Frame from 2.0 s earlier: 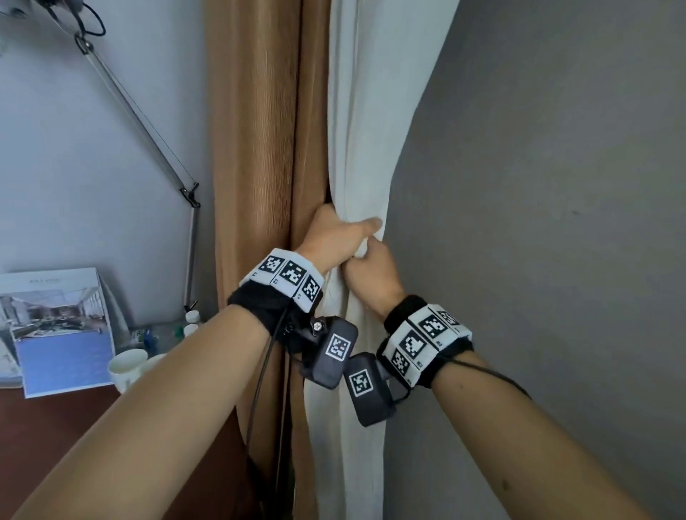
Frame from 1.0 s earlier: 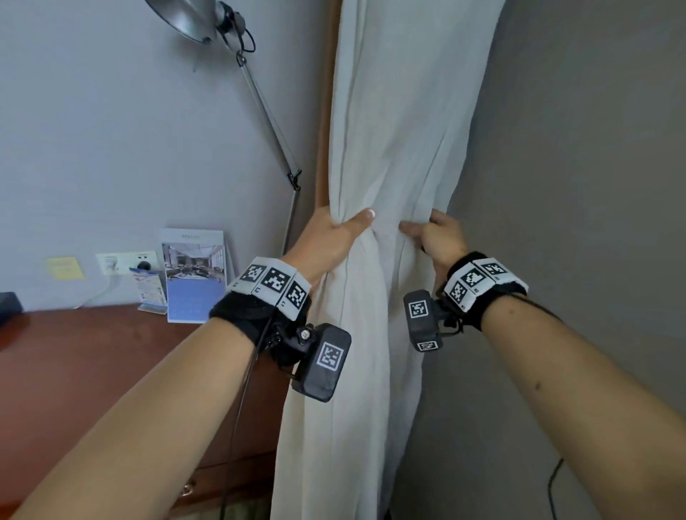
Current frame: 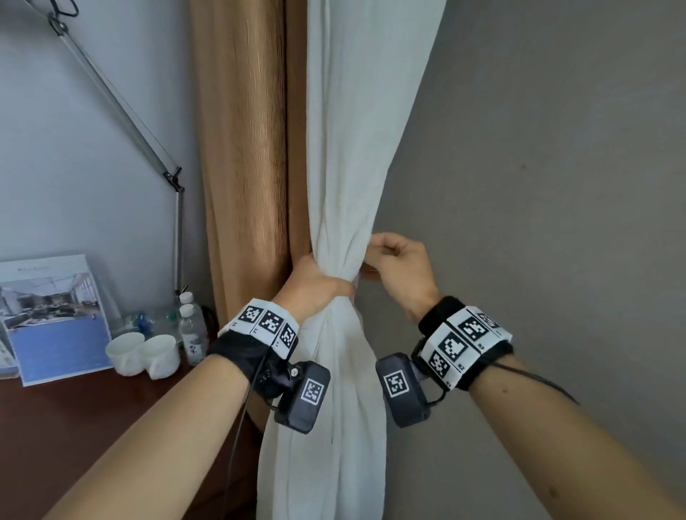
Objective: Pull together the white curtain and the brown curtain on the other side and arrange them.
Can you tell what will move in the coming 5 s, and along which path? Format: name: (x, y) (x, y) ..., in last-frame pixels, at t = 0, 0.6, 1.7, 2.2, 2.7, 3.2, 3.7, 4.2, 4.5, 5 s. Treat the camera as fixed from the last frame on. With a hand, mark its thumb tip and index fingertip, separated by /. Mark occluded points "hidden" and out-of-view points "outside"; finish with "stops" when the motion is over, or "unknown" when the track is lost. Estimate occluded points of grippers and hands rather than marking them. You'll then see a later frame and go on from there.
white sheer curtain: (341, 236) (304, 234) (314, 233) (299, 242) (301, 249) (334, 241) (384, 249) (378, 247) (396, 249) (352, 253)
brown curtain with silver lining: (257, 214) (257, 214) (257, 214) (257, 214) (257, 214) (257, 214) (257, 214) (296, 248) (291, 248) (306, 269)
brown fabric tieback: hidden hidden hidden hidden hidden hidden (312, 337) (321, 328) (308, 364) (320, 397)
left hand: (360, 291)/(350, 261) (290, 297)/(301, 289) (316, 262)/(310, 256) (274, 322)/(281, 297) (280, 309)/(279, 289) (340, 311)/(343, 280) (309, 316)/(297, 311) (301, 278)/(306, 273) (284, 289)/(288, 286) (333, 306)/(320, 303)
right hand: (360, 251)/(355, 245) (334, 266)/(353, 242) (344, 262)/(349, 243) (338, 252)/(334, 251) (339, 219)/(344, 225) (291, 265)/(334, 239) (354, 272)/(358, 274) (351, 274)/(352, 277) (367, 271)/(369, 277) (325, 279)/(322, 271)

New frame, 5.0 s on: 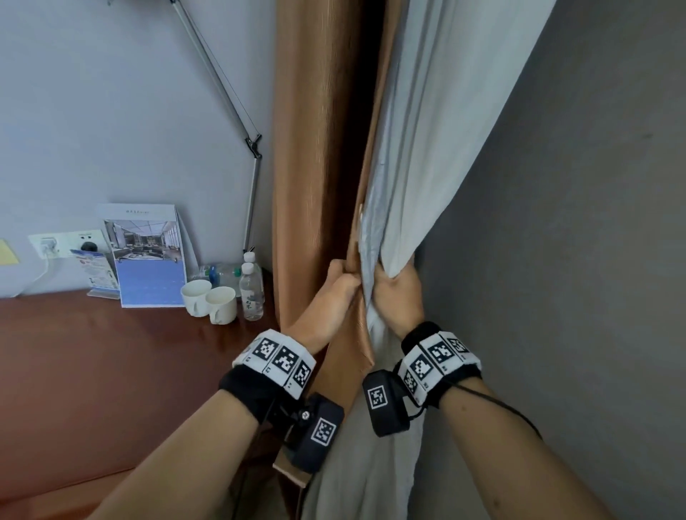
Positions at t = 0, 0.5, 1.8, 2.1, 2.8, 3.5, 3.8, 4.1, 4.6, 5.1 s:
white sheer curtain: (405, 231) (396, 214) (364, 233) (367, 232) (343, 233) (308, 205) (317, 199) (297, 189) (330, 182) (352, 182)
brown curtain with silver lining: (322, 214) (333, 195) (306, 194) (313, 191) (300, 189) (261, 175) (264, 178) (240, 165) (254, 140) (283, 150)
brown fabric tieback: (341, 370) (334, 392) (299, 380) (326, 389) (350, 281) (317, 277) (290, 262) stops
left hand: (373, 281)/(360, 276) (380, 268)/(384, 241) (368, 223)/(355, 233) (370, 219)/(356, 227) (356, 217)/(348, 220) (303, 231)/(301, 232) (320, 235)/(314, 231) (293, 217)/(237, 198) (315, 230)/(318, 224) (337, 209)/(311, 196)
right hand: (371, 253)/(370, 245) (345, 282)/(349, 257) (303, 316)/(326, 288) (328, 324)/(334, 293) (390, 268)/(378, 243) (362, 274)/(343, 272) (386, 263)/(375, 243) (307, 208)/(371, 185) (324, 200)/(322, 191) (392, 211)/(387, 213)

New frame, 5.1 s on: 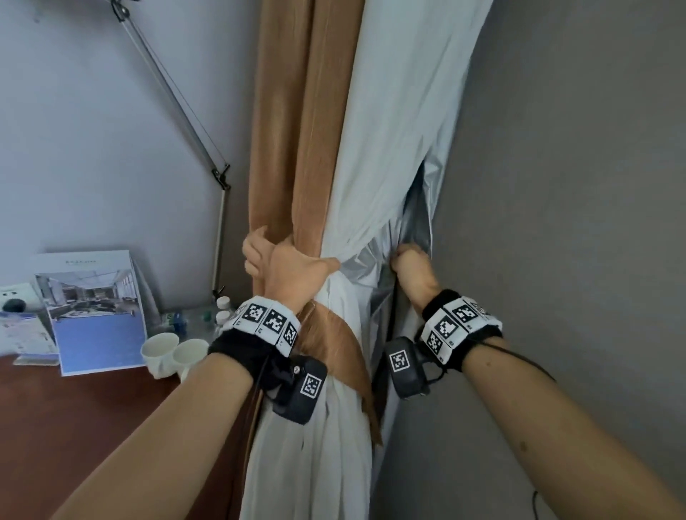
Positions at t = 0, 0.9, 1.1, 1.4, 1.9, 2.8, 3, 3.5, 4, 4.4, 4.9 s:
white sheer curtain: (354, 231) (363, 248) (348, 246) (349, 253) (364, 257) (315, 245) (313, 249) (357, 240) (333, 220) (319, 213) (335, 220)
brown curtain with silver lining: (289, 214) (301, 235) (290, 235) (288, 234) (293, 233) (257, 223) (263, 229) (294, 225) (281, 197) (269, 191) (280, 205)
left hand: (340, 263)/(305, 246) (372, 283)/(361, 261) (353, 273)/(339, 261) (353, 288)/(344, 275) (383, 285)/(326, 255) (320, 302)/(317, 275) (330, 288)/(313, 264) (373, 256)/(290, 224) (331, 243)/(316, 229) (319, 246)/(308, 227) (344, 243)/(322, 228)
right hand: (396, 258)/(389, 258) (373, 299)/(356, 298) (409, 263)/(397, 248) (381, 246)/(395, 241) (375, 275)/(361, 275) (349, 268)/(385, 242) (336, 268)/(329, 260) (310, 297)/(319, 270) (311, 294)/(300, 272) (339, 269)/(365, 243) (340, 282)/(335, 277)

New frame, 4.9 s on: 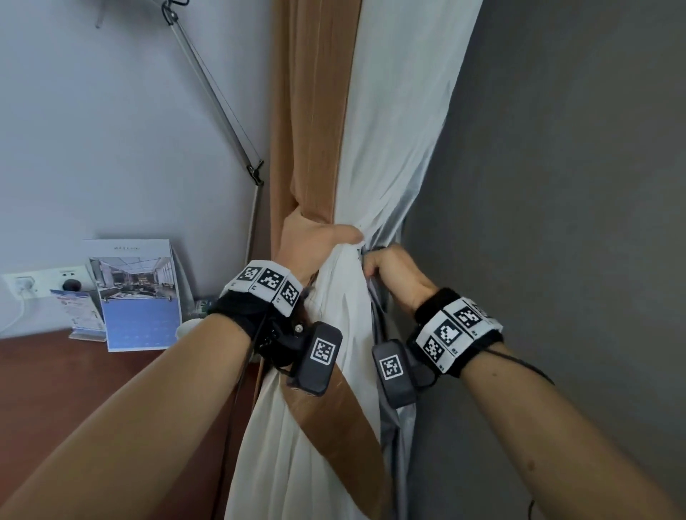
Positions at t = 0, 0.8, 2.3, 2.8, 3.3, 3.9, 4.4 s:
white sheer curtain: (359, 214) (350, 220) (449, 247) (440, 245) (430, 240) (444, 227) (416, 217)
brown curtain with silver lining: (305, 198) (293, 195) (365, 237) (367, 222) (362, 220) (369, 220) (354, 204)
left hand: (367, 238)/(346, 223) (353, 254)/(340, 234) (330, 238)/(294, 221) (398, 227)/(411, 242) (385, 207)/(365, 235) (322, 189)/(322, 211) (369, 228)/(363, 206)
right hand: (361, 277)/(356, 272) (356, 286)/(352, 278) (400, 286)/(408, 261) (380, 291)/(391, 260) (382, 286)/(388, 264) (392, 275)/(391, 263) (368, 258)/(370, 246)

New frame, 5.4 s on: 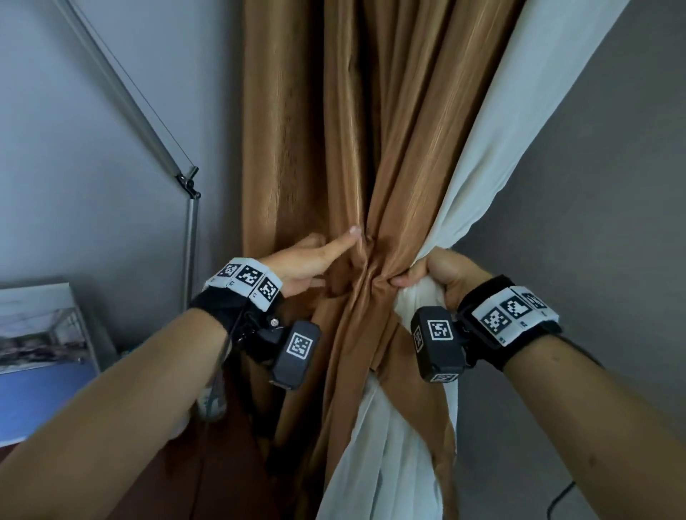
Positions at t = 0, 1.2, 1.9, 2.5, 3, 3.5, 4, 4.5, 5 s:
white sheer curtain: (448, 231) (453, 240) (473, 229) (427, 241) (443, 240) (447, 241) (442, 247) (437, 246) (446, 242)
brown curtain with silver lining: (354, 225) (362, 238) (368, 231) (344, 234) (351, 239) (346, 237) (349, 239) (351, 239) (355, 237)
left hand: (372, 222)/(335, 236) (426, 282)/(409, 282) (387, 260)/(371, 239) (405, 280)/(397, 255) (418, 272)/(403, 278) (326, 219)/(276, 213) (397, 287)/(395, 271) (401, 291)/(396, 281) (334, 251)/(283, 229)
right hand: (394, 295)/(383, 273) (413, 289)/(408, 280) (407, 303)/(396, 279) (390, 280)/(393, 262) (412, 286)/(401, 276) (395, 294)/(390, 273) (389, 304)/(385, 286) (389, 298)/(385, 284) (389, 294)/(391, 276)

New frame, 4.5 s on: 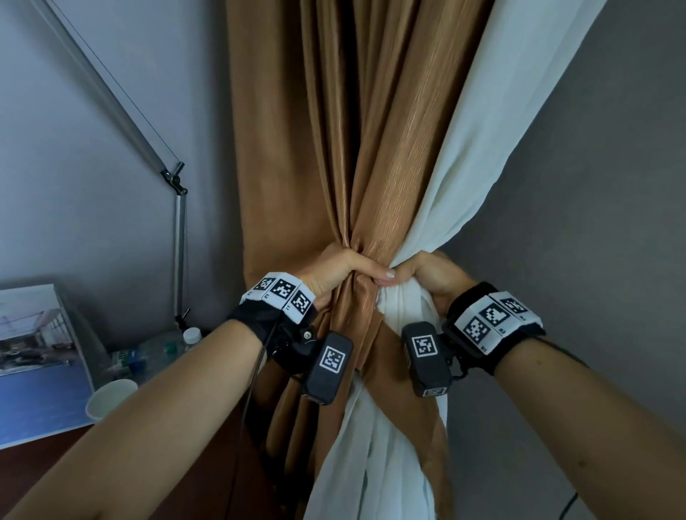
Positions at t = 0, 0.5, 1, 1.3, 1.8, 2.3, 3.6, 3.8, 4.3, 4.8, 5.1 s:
white sheer curtain: (427, 236) (436, 232) (424, 228) (410, 227) (445, 234) (474, 230) (461, 231) (438, 233) (440, 236) (431, 239) (432, 244)
brown curtain with silver lining: (341, 231) (344, 228) (341, 232) (336, 224) (355, 235) (368, 236) (375, 236) (366, 238) (361, 240) (354, 243) (354, 246)
left hand: (392, 282)/(387, 272) (323, 243)/(272, 223) (382, 283)/(380, 249) (387, 240)/(381, 241) (407, 266)/(398, 260) (380, 295)/(396, 284) (380, 280)/(380, 241) (382, 273)/(381, 244) (382, 268)/(370, 248) (366, 285)/(371, 263) (376, 283)/(369, 254)
right hand: (379, 289)/(375, 275) (379, 286)/(382, 268) (375, 278)/(380, 263) (369, 272)/(372, 254) (390, 290)/(382, 279) (407, 301)/(387, 286) (396, 290)/(382, 273) (377, 281)/(376, 265) (381, 293)/(370, 267) (371, 291)/(355, 274) (374, 290)/(358, 279)

